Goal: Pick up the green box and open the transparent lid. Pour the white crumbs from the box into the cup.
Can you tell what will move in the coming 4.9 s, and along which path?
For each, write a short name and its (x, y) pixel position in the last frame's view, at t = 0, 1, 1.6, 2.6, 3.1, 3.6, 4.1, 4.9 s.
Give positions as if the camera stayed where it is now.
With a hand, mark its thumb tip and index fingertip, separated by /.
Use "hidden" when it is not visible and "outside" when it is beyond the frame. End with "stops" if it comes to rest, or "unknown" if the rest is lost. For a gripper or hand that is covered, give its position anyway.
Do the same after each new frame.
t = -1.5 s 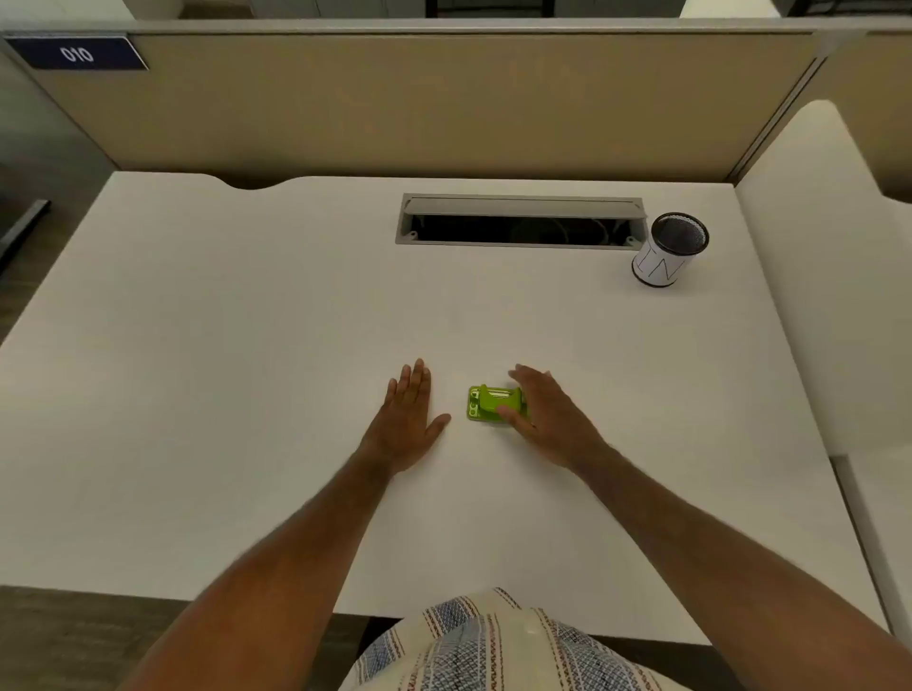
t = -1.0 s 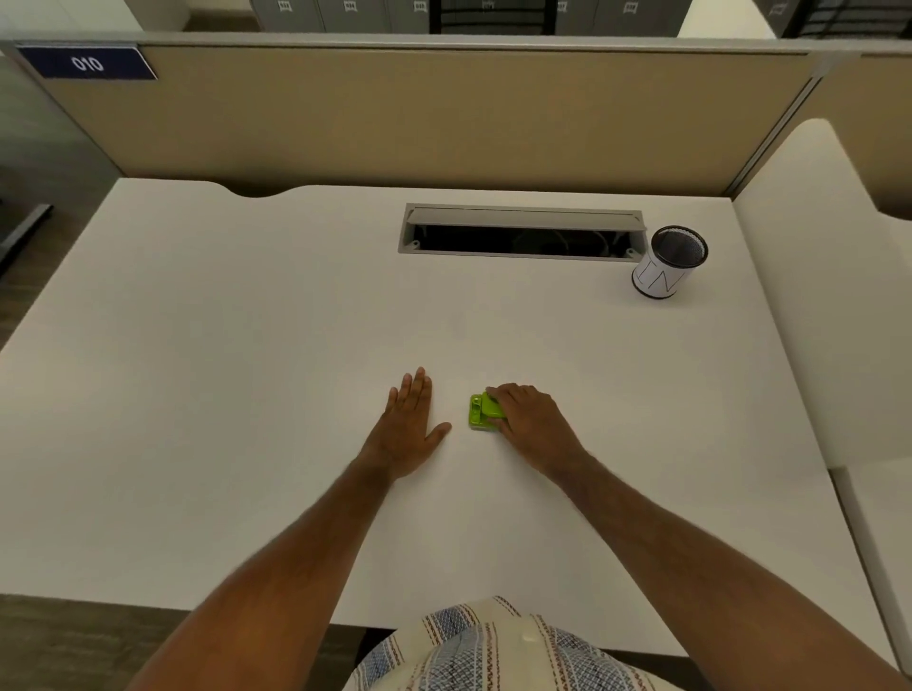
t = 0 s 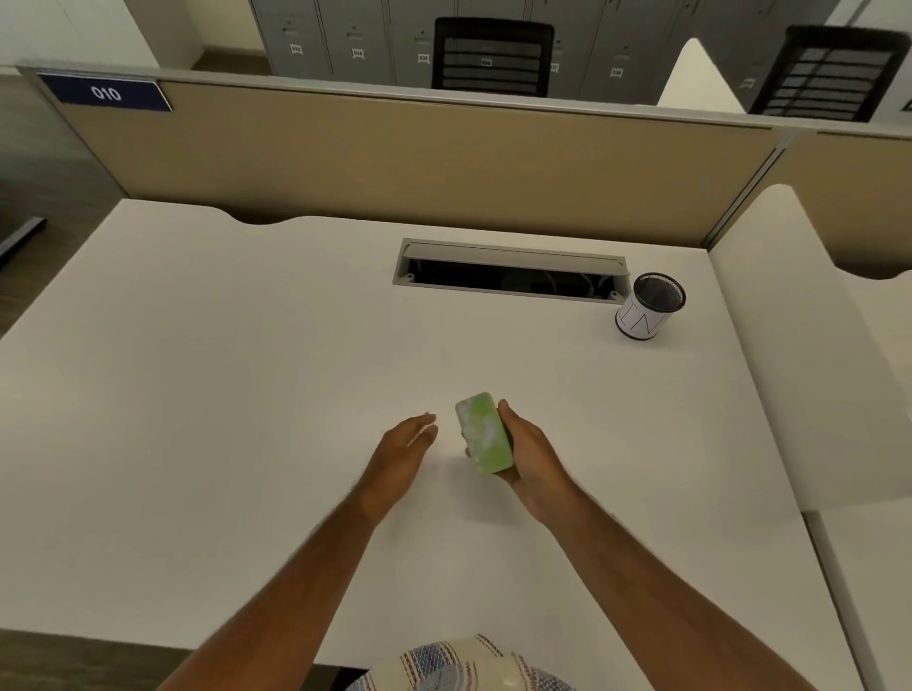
green hole punch box: (484, 433) (498, 433) (478, 408) (461, 400) (471, 403) (485, 398) (487, 393) (476, 392)
transparent plastic lid: (484, 433) (534, 462) (526, 425) (519, 373) (548, 361) (629, 309) hidden (552, 419)
left hand: (432, 428)/(437, 415) (477, 426)/(479, 403) (474, 428)/(462, 400) (473, 425)/(456, 414) (475, 428)/(457, 411) (473, 424)/(448, 412) (471, 420)/(443, 410) (457, 422)/(431, 408)
right hand: (501, 406)/(470, 418) (507, 387)/(460, 414) (493, 391)/(491, 360) (473, 415)/(460, 382) (491, 394)/(477, 371) (522, 368)/(504, 348) (570, 343)/(551, 329) (559, 425)/(554, 423)

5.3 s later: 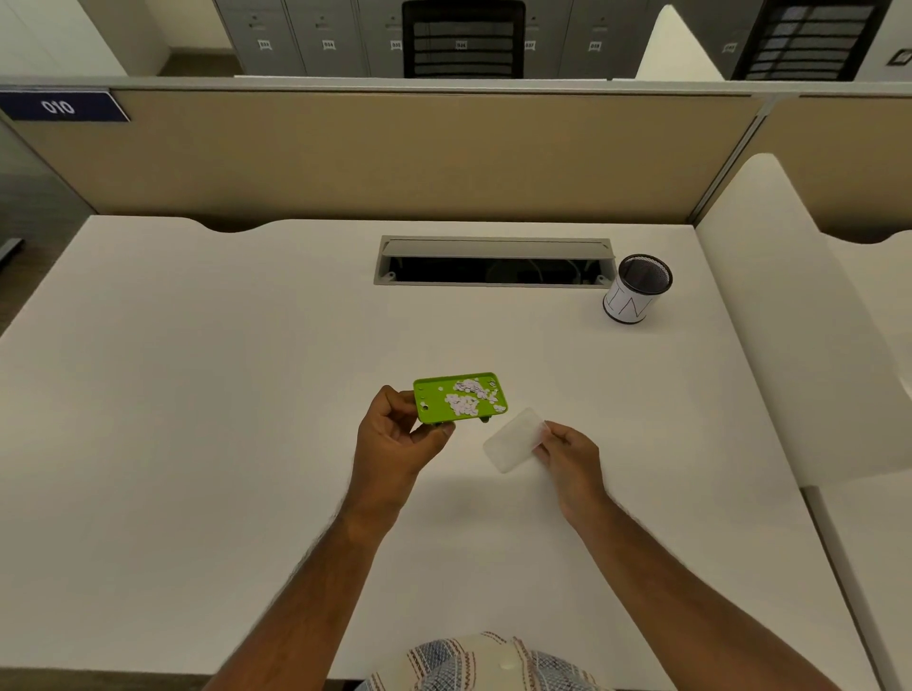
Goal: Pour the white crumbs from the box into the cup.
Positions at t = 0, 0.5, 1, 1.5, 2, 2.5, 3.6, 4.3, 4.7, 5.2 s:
green hole punch box: (460, 398) (476, 407) (488, 425) (488, 427) (487, 427) (484, 429) (484, 434) (451, 386) (459, 378) (472, 355)
white paper crumbs: (470, 398) (487, 409) (508, 434) hidden hidden hidden hidden (496, 447) (514, 437) (549, 409)
left hand: (444, 430)/(416, 420) (459, 435)/(434, 423) (473, 441)/(459, 418) (495, 441)/(484, 393) (494, 442)/(494, 394) (490, 440)/(489, 395) (499, 429)/(498, 399) (415, 371)/(423, 355) (427, 378)/(428, 360) (455, 347)/(441, 343)
right hand: (540, 436)/(531, 428) (556, 383)/(515, 389) (523, 380)/(481, 386) (499, 392)/(465, 399) (486, 394)/(463, 400) (485, 397)/(463, 402) (478, 408)/(451, 411) (487, 396)/(460, 402) (503, 388)/(472, 392) (543, 364)/(515, 366)

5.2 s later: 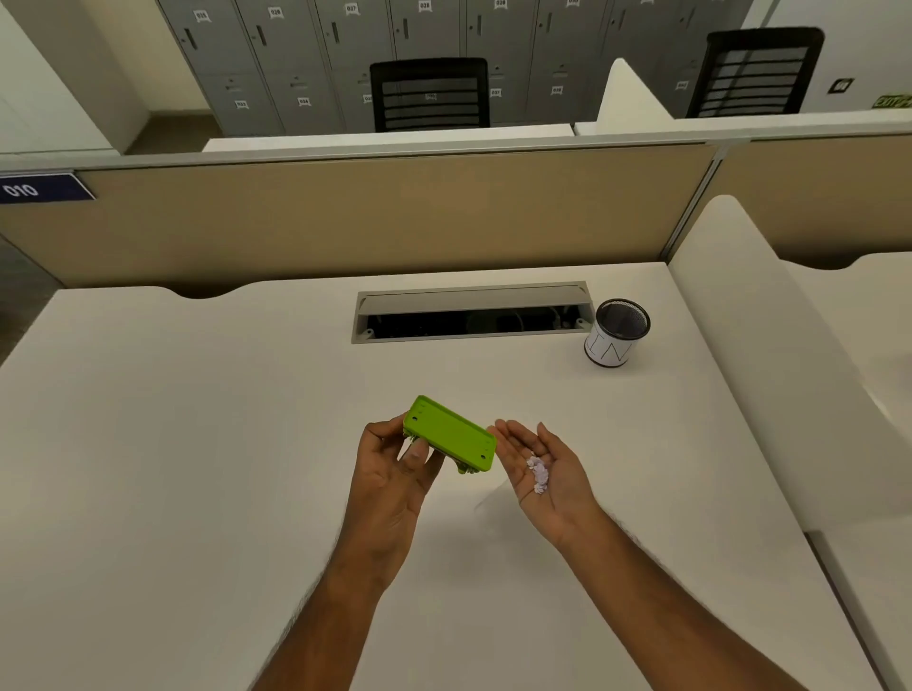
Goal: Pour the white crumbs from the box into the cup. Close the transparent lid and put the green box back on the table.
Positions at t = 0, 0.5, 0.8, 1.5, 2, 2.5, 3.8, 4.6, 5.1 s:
green hole punch box: (449, 435) (458, 395) (463, 379) (473, 364) (469, 373) (470, 371) (465, 404) (437, 483) (422, 510)
transparent plastic lid: (499, 500) (499, 500) (499, 500) (499, 500) (499, 500) (499, 500) (499, 500) (502, 512) (515, 525)
white paper crumbs: (537, 474) (573, 394) (605, 346) (645, 299) (635, 305) hidden hidden hidden hidden
left hand: (429, 431)/(417, 419) (427, 400)/(425, 384) (439, 380)/(432, 370) (467, 373)/(442, 366) (460, 391)/(437, 372) (464, 382)/(437, 374) (460, 420)/(432, 406) (426, 511)/(398, 482) (411, 539)/(386, 506)
right hand: (528, 426)/(498, 431) (570, 352)/(542, 351) (609, 309)/(580, 305) (673, 261)/(616, 270) (661, 259)/(605, 281) (651, 255)/(627, 257) (677, 292)/(616, 295) (512, 517)/(506, 468) (523, 541)/(525, 514)

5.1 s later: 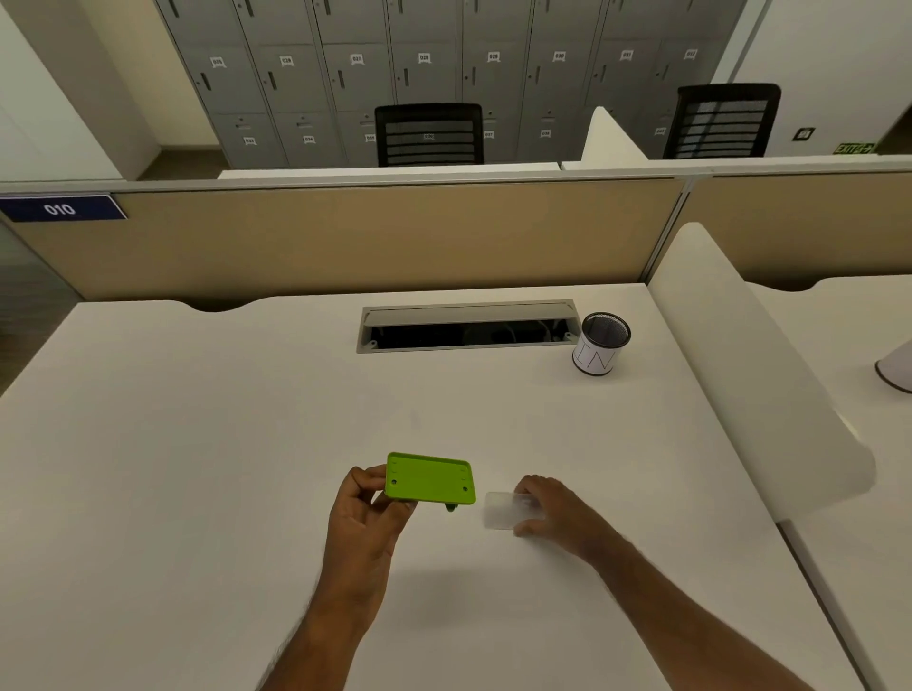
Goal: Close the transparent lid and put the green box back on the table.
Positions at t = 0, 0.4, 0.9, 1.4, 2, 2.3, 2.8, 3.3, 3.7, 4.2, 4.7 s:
green hole punch box: (429, 480) (428, 493) (431, 497) (431, 503) (423, 485) (420, 480) (437, 484) (441, 497) (448, 508) (448, 501) (442, 490)
transparent plastic lid: (510, 510) (495, 477) (435, 467) (426, 482) (423, 482) (418, 476) (431, 470) hidden hidden hidden hidden
left hand: (420, 497)/(395, 481) (420, 507)/(396, 489) (410, 511)/(401, 495) (423, 508)/(406, 496) (407, 496)/(404, 486) (410, 493)/(406, 484) (408, 474)/(403, 461) (403, 469)/(424, 452) (410, 478)/(426, 467) (438, 495)/(427, 469) (426, 488)/(418, 465)
right hand: (517, 530)/(519, 506) (503, 484)/(501, 488) (473, 475)/(442, 457) (471, 496)/(433, 472) (447, 514)/(426, 469) (458, 499)/(430, 465) (474, 488)/(441, 458) (470, 487)/(443, 479) (474, 491)/(448, 483) (477, 474)/(462, 484) (460, 496)/(465, 484)

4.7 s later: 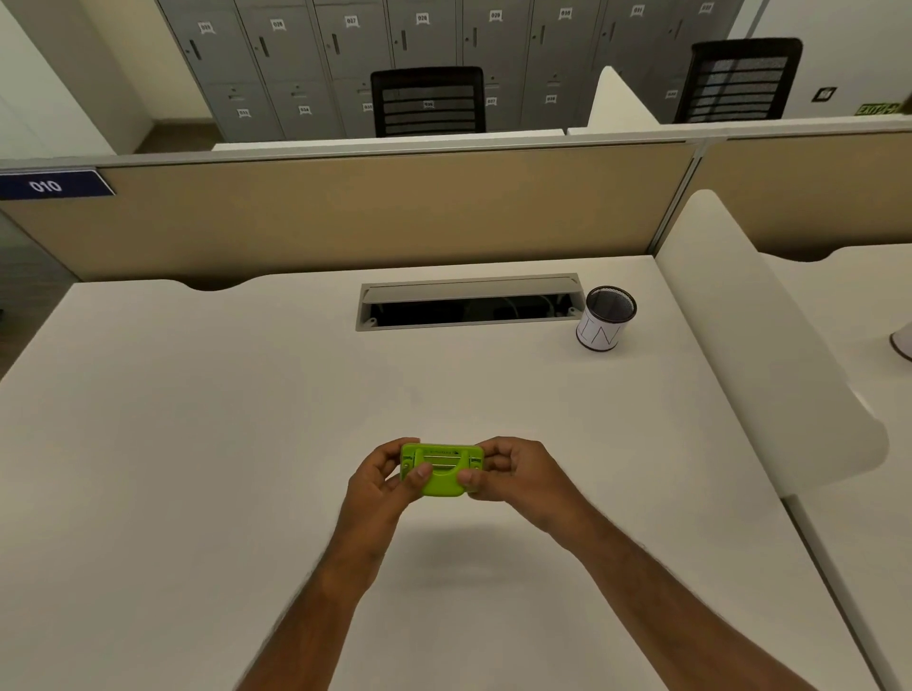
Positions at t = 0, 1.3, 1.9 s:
left hand: (424, 467)/(417, 444) (448, 486)/(417, 466) (446, 486)/(416, 467)
right hand: (460, 475)/(464, 463) (464, 480)/(476, 478) (461, 482)/(478, 482)

